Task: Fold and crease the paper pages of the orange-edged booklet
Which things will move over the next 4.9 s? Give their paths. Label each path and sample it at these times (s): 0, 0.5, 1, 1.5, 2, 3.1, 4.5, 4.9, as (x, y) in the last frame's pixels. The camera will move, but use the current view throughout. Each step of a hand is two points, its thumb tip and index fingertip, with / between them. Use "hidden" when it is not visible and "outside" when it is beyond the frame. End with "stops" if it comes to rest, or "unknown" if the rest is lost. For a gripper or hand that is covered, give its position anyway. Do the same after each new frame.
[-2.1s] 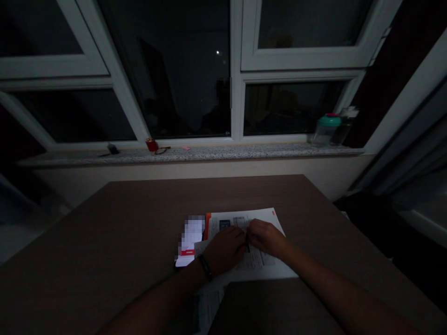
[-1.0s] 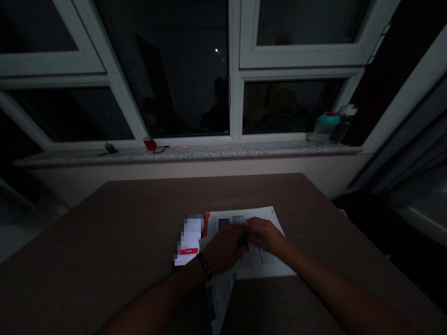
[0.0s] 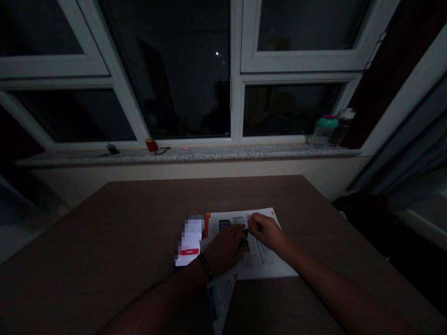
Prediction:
left hand: (243, 249)/(249, 235) (243, 249)/(250, 237) (243, 248)/(249, 236) (242, 249)/(249, 236) (243, 249)/(249, 236) (243, 248)/(250, 233) (246, 248)/(246, 244) (245, 248)/(247, 243)
right hand: (254, 227)/(255, 229) (251, 241)/(249, 241) (255, 224)/(256, 227) (252, 241)/(251, 241) (252, 236)/(253, 236) (255, 228)/(255, 230) (253, 240)/(253, 242) (254, 237)/(253, 238)

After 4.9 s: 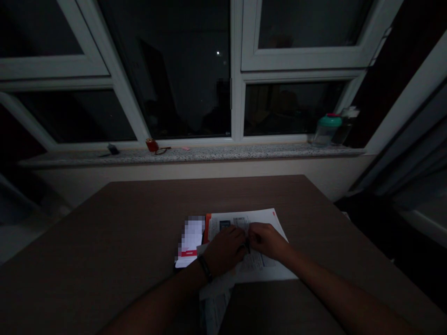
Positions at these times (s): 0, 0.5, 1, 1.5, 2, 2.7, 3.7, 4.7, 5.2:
folded printed paper page: (226, 268) (227, 268) (232, 266) (231, 267) (231, 265) (233, 261) (236, 257) (245, 243) (247, 238)
left hand: (245, 250)/(247, 244) (246, 251)/(248, 245) (244, 250)/(249, 236) (245, 251)/(250, 235) (244, 250)/(247, 235) (243, 248)/(248, 231) (242, 244)/(245, 230) (241, 244)/(243, 230) (239, 242)/(241, 226)
right hand: (255, 239)/(254, 240) (256, 227)/(256, 230) (254, 232)/(253, 235) (255, 230)/(254, 233) (254, 233)/(254, 236) (255, 229)/(256, 232) (252, 242)/(252, 242) (255, 233)/(252, 232) (252, 237)/(245, 227)

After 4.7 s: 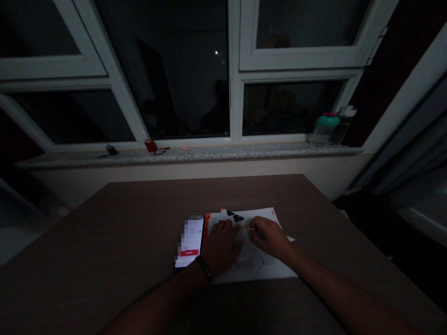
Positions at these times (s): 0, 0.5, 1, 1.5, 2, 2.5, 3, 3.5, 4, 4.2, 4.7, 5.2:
folded printed paper page: (244, 242) (246, 237) (246, 237) (246, 237) (246, 232) (246, 226) (244, 235) (243, 237) (242, 239) (242, 238) (239, 237) (238, 235)
left hand: (240, 243)/(242, 229) (238, 241)/(240, 226) (238, 241)/(240, 226) (240, 239)/(241, 227) (238, 238)/(237, 238) (243, 246)/(246, 243) (244, 244)/(245, 236) (242, 245)/(246, 240) (240, 244)/(244, 233) (238, 243)/(243, 231) (237, 240)/(238, 228) (236, 239)/(236, 227)
right hand: (254, 232)/(251, 231) (252, 236)/(244, 227) (249, 254)/(242, 224) (249, 248)/(242, 224) (248, 239)/(243, 224) (252, 227)/(248, 218) (257, 219)/(255, 211) (260, 220)/(257, 209) (261, 223)/(258, 207) (260, 223)/(257, 209) (259, 224)/(256, 215) (260, 223)/(256, 218)

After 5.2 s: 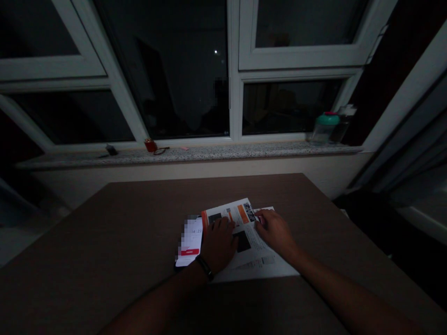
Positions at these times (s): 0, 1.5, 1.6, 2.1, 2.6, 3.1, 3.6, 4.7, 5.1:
folded printed paper page: (238, 234) (243, 238) stops
left hand: (236, 238)/(236, 226) (250, 256)/(254, 233) (250, 257)/(254, 234) (248, 250)/(253, 224) (245, 245)/(247, 228) (244, 243)/(245, 229) (247, 254)/(253, 230) (240, 238)/(235, 222) (236, 239)/(235, 222)
right hand: (260, 222)/(256, 217) (254, 227)/(250, 219) (253, 225)/(251, 217) (253, 223)/(249, 217) (256, 225)/(249, 218) (258, 233)/(244, 220) (252, 236)/(242, 219) (256, 232)/(247, 221) (256, 234)/(245, 223)

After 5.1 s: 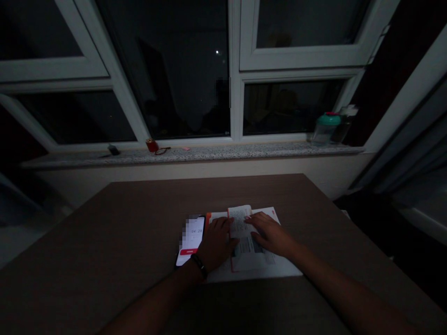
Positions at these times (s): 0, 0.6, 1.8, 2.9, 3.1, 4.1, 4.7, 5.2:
left hand: (236, 239)/(236, 222) (236, 240)/(236, 224) (243, 247)/(235, 225) (247, 255)/(239, 225) (246, 255)/(239, 226) (246, 254)/(239, 225) (242, 250)/(245, 228) (242, 250)/(249, 234)
right hand: (256, 234)/(245, 223) (254, 235)/(243, 223) (254, 237)/(243, 224) (258, 225)/(257, 222) stops

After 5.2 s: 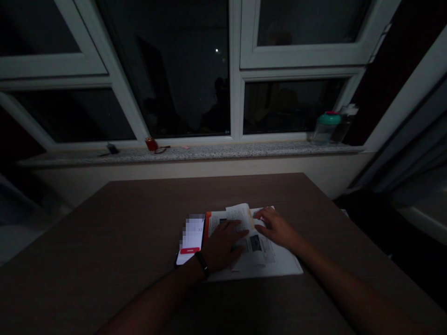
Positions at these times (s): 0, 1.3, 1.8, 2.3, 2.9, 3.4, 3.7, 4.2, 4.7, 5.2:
folded printed paper page: (245, 237) (245, 237) (243, 236) (242, 236) (238, 233) stops
left hand: (241, 249)/(249, 233) (242, 249)/(250, 233) (246, 251)/(248, 229) (249, 258)/(246, 227) (241, 250)/(247, 235) (244, 251)/(248, 235) (251, 259)/(249, 233) (252, 264)/(249, 230) stops
right hand: (258, 225)/(256, 220) (262, 243)/(254, 229) (258, 247)/(249, 230) (257, 249)/(248, 233) (255, 229)/(251, 224) (252, 236)/(249, 223) (254, 229)/(248, 221) (249, 225)/(250, 223) (250, 236)/(255, 233) (251, 242)/(258, 238)

